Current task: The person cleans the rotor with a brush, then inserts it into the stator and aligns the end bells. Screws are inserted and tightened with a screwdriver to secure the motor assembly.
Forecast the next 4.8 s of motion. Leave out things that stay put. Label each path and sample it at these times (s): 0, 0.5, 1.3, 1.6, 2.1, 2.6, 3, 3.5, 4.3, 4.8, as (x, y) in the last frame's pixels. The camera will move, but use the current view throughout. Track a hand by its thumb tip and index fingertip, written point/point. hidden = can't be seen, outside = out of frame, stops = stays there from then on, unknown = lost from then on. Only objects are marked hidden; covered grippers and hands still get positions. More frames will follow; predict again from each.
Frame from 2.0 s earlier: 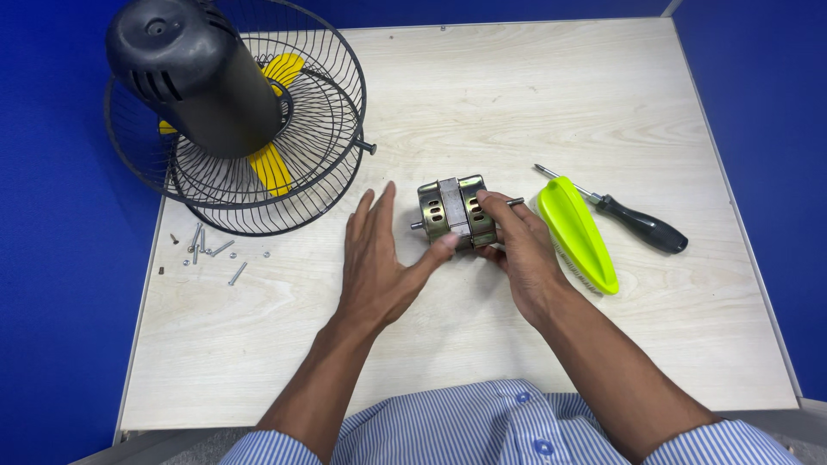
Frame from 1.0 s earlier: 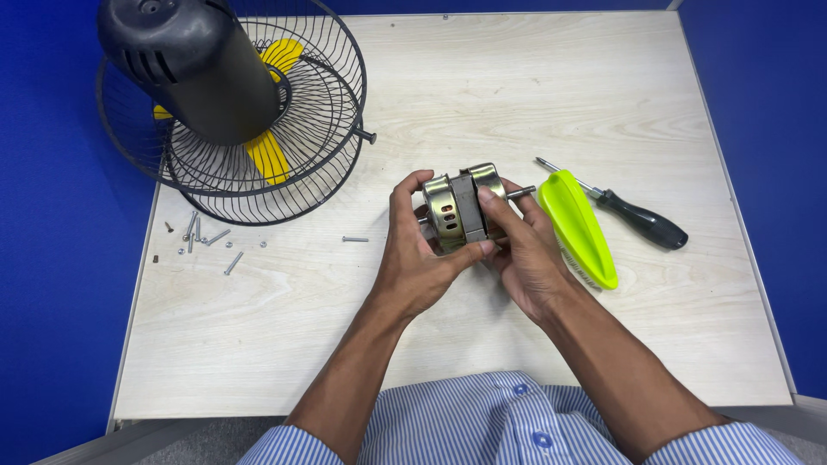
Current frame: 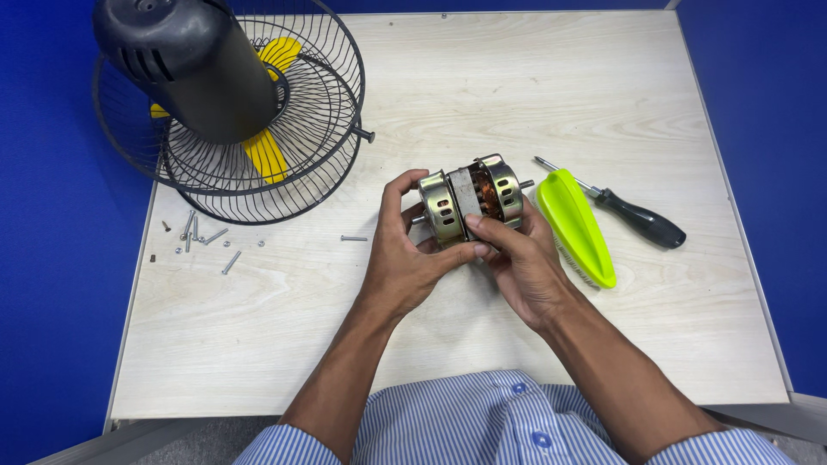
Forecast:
metal fan motor: (468, 201) (473, 201) (463, 194) (463, 197) (458, 202) (435, 193) (414, 188) (404, 169) (402, 182) (405, 183)
left hand: (485, 252)/(428, 173) (486, 254)/(427, 160) (493, 237)/(426, 162) (491, 239)/(424, 162) (486, 239)/(417, 160) (453, 182)/(405, 154) (417, 169)/(377, 150) (410, 150)/(364, 130) (408, 163)/(364, 140) (413, 163)/(369, 144)
right hand: (474, 218)/(479, 204) (468, 221)/(485, 195) (497, 188)/(484, 178) (491, 195)/(486, 177) (482, 200)/(486, 178) (526, 179)/(468, 174) (505, 190)/(466, 174) (384, 295)/(375, 278) (395, 275)/(386, 264) (428, 271)/(410, 258)

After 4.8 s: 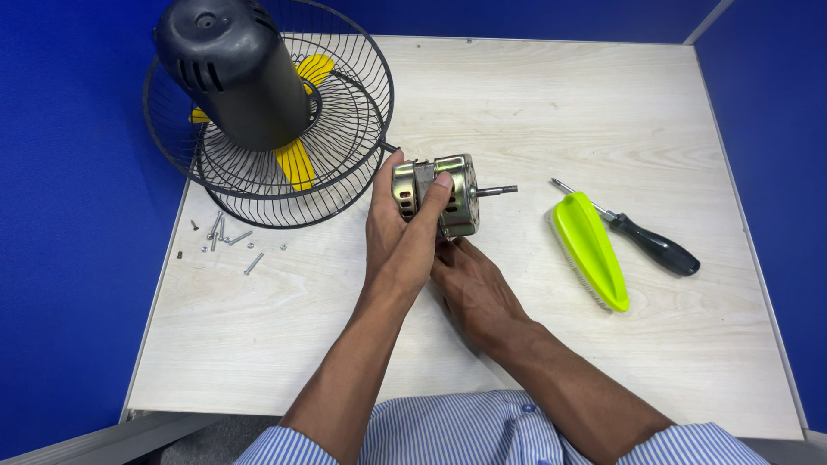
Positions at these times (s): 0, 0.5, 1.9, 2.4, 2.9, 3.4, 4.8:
metal fan motor: (434, 195) (435, 193) (451, 215) (453, 217) (454, 214) (459, 212) (471, 216)
left hand: (445, 177)/(401, 155) (445, 176)/(396, 155) (472, 208)/(412, 176) (474, 213)/(415, 176) (470, 211)/(413, 177) (479, 217)/(423, 170) (486, 222)/(438, 172)
right hand: (449, 282)/(432, 268) (463, 259)/(457, 246) (477, 198)/(477, 191) (482, 203)/(477, 203) (476, 209)/(476, 197) (485, 206)/(478, 203) (476, 210)/(481, 203)

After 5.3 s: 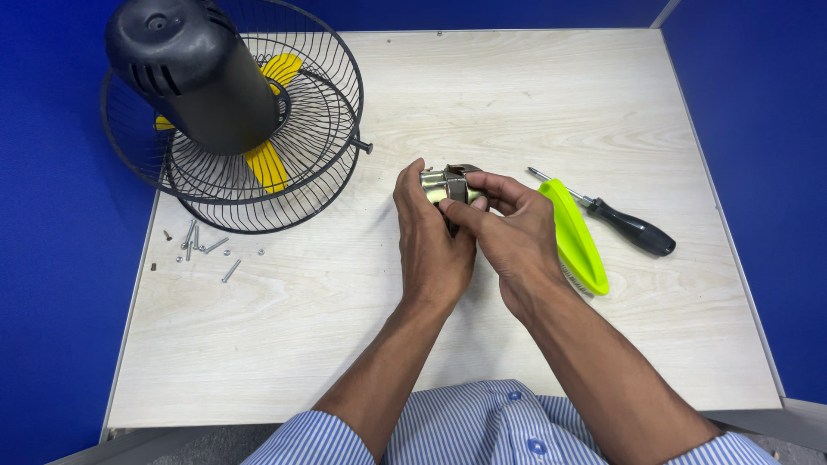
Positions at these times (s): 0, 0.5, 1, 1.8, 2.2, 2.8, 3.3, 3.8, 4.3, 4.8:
metal fan motor: (454, 198) (460, 206) (459, 205) (460, 207) (460, 209) (459, 208) (461, 208) (467, 206) stops
small silver nut: (261, 251) (261, 251) (261, 251) (261, 251) (261, 251) (257, 250) (425, 197) (448, 190) (452, 186) (456, 188)
left hand: (481, 203)/(414, 162) (509, 250)/(414, 172) (501, 259)/(411, 174) (381, 247)/(373, 211) (279, 261)/(251, 243) (261, 260)/(256, 256) (419, 208)/(419, 197) (447, 199)/(448, 190) stops
right hand: (445, 207)/(462, 181) (441, 214)/(467, 189) (444, 209)/(470, 189) (450, 201)/(475, 186) (451, 207)/(476, 190) (450, 208)/(475, 191) (450, 206)/(478, 188) stops

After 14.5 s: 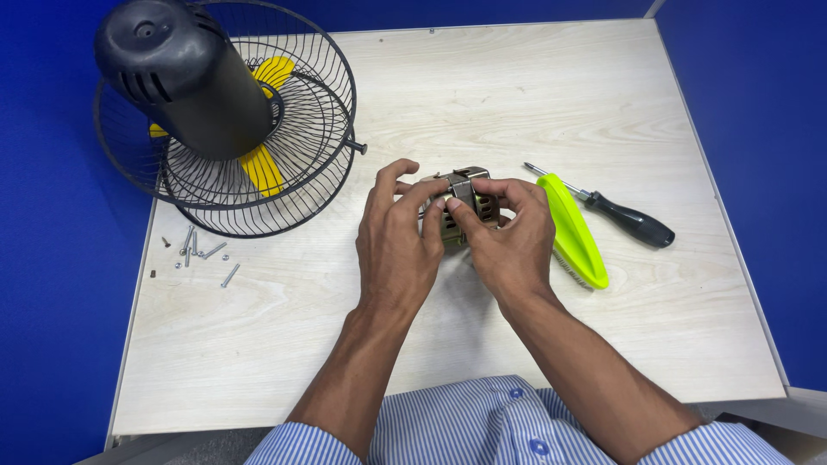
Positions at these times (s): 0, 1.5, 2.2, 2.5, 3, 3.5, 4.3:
metal fan motor: (461, 205) (468, 203) (452, 203) (452, 202) (433, 190) (420, 181) (421, 176)
black-handled screwdriver: (610, 209) (610, 209) (610, 209) (615, 213) (617, 220) (609, 177) (522, 205)
left hand: (442, 208)/(443, 189) (508, 237)/(439, 172) (468, 234)/(447, 164) (462, 237)/(450, 167) (449, 222)/(428, 160) (435, 206)/(413, 152) (438, 205)/(414, 149)
right hand: (453, 206)/(473, 190) (528, 175)/(521, 179) (590, 208)/(608, 189) (608, 231)/(617, 199) (595, 234)/(610, 216) (592, 190)/(610, 175) (509, 225)/(521, 211)

